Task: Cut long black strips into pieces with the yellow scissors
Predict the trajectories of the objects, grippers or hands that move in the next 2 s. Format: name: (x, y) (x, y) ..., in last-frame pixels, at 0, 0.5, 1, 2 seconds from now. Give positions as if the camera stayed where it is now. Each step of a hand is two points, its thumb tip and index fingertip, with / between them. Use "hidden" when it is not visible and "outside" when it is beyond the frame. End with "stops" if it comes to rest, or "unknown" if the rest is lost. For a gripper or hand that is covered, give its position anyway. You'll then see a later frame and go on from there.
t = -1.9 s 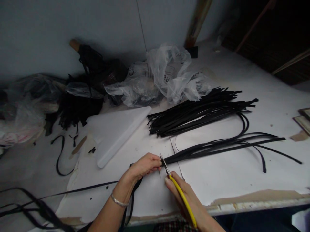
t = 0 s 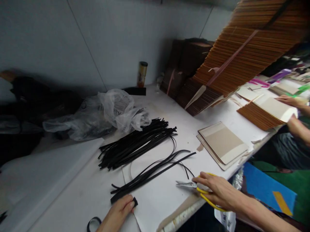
yellow-handled scissors: (201, 189) (178, 135) (188, 138) (192, 160)
bunch of long black strips: (132, 203) (112, 163) (135, 177) (132, 200)
small bunch of cut black strips: (149, 172) (143, 139) (149, 145) (149, 146)
left hand: (139, 203)/(132, 215) (121, 160)/(119, 164) (141, 175)/(140, 181) (137, 194)/(136, 206)
right hand: (202, 192)/(192, 184) (176, 134)/(170, 131) (189, 138)/(182, 136) (196, 161)/(186, 156)

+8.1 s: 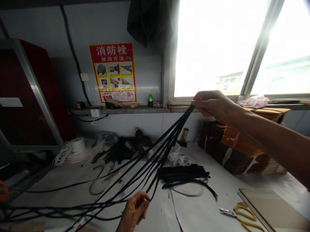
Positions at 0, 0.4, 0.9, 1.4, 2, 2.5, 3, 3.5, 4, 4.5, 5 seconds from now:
bunch of long black strips: (157, 158) (157, 162) (152, 166) (164, 176) (168, 173) (167, 173) (172, 171) (174, 161) (172, 164) (171, 164) (165, 167)
left hand: (148, 198)/(148, 200) (147, 205)/(147, 212) (140, 204)/(144, 207) (141, 221)/(148, 213) (161, 226)/(163, 214) (157, 200)/(157, 196) (164, 187)/(162, 185) (169, 183)/(166, 186) (158, 181)/(156, 186) (173, 186)/(163, 181) (154, 213)/(150, 207)
right hand: (189, 103)/(197, 106) (186, 106)/(194, 108) (184, 112)/(192, 116) (209, 124)/(212, 125) (200, 126)/(206, 128) unknown

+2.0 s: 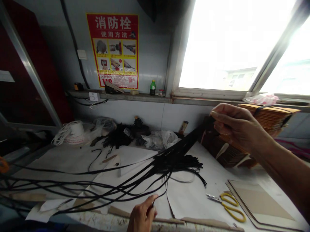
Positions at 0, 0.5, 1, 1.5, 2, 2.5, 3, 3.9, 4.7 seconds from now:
bunch of long black strips: (167, 161) (165, 162) (171, 160) (175, 150) (173, 153) (173, 153) (165, 155) (182, 161) (182, 187)
left hand: (154, 207)/(157, 196) (153, 185)/(152, 181) (161, 174)/(159, 172) (166, 170)/(162, 173) (156, 168)/(153, 172) (172, 175)/(162, 168) (149, 196)/(145, 190) (181, 168)/(182, 176) (176, 183)/(172, 191)

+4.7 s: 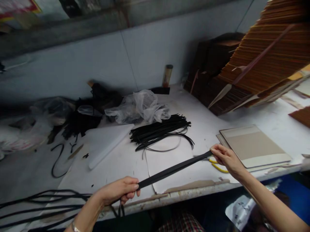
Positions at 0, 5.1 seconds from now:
bunch of long black strips: (155, 179) (140, 161)
left hand: (140, 186)/(138, 195) (140, 159)/(139, 163)

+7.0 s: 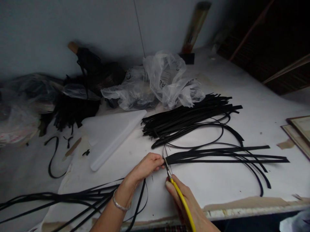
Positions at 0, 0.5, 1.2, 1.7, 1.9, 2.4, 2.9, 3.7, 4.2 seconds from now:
yellow-handled scissors: (175, 186) (174, 184) (173, 182) (173, 183) (174, 182) (174, 181) (175, 179) (265, 159) (248, 132)
bunch of long black strips: (158, 162) (157, 161) (157, 160) (157, 161) (157, 160) (156, 161) (154, 163) (181, 161) (170, 141)
small bunch of cut black strips: hidden hidden hidden hidden hidden hidden (221, 153) (216, 142) (205, 120)
left hand: (166, 160)/(163, 168) (166, 159)/(162, 167) (165, 160)/(161, 167) (164, 161)/(161, 167) (165, 160)/(161, 166) (164, 160)/(160, 167) (161, 159)/(158, 167) (187, 159)/(184, 163) (176, 138)/(172, 147)
right hand: (166, 182)/(170, 192) (164, 182)/(171, 190) (163, 180)/(170, 188) (163, 181)/(169, 185) (163, 178)/(170, 185) (164, 179)/(171, 184) (165, 181)/(164, 174) (268, 159)/(252, 150) (252, 132)/(236, 126)

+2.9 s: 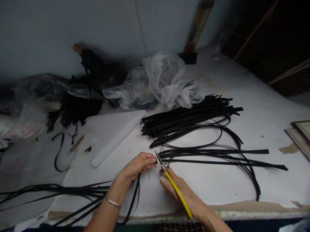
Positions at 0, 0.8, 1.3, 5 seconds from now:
yellow-handled scissors: (170, 179) (263, 163) (247, 135) (261, 129)
bunch of long black strips: (150, 162) (177, 161) (167, 141) hidden
large pile of cut black strips: (189, 115) (189, 115) (189, 115) (207, 71)
small bunch of cut black strips: (216, 155) (212, 143) (201, 122) hidden
left hand: (157, 159)/(154, 166) (182, 159)/(181, 163) (172, 138)/(169, 147) unknown
right hand: (159, 179)/(160, 173) (266, 163)/(250, 153) (251, 135)/(235, 129) (201, 83)/(207, 84)

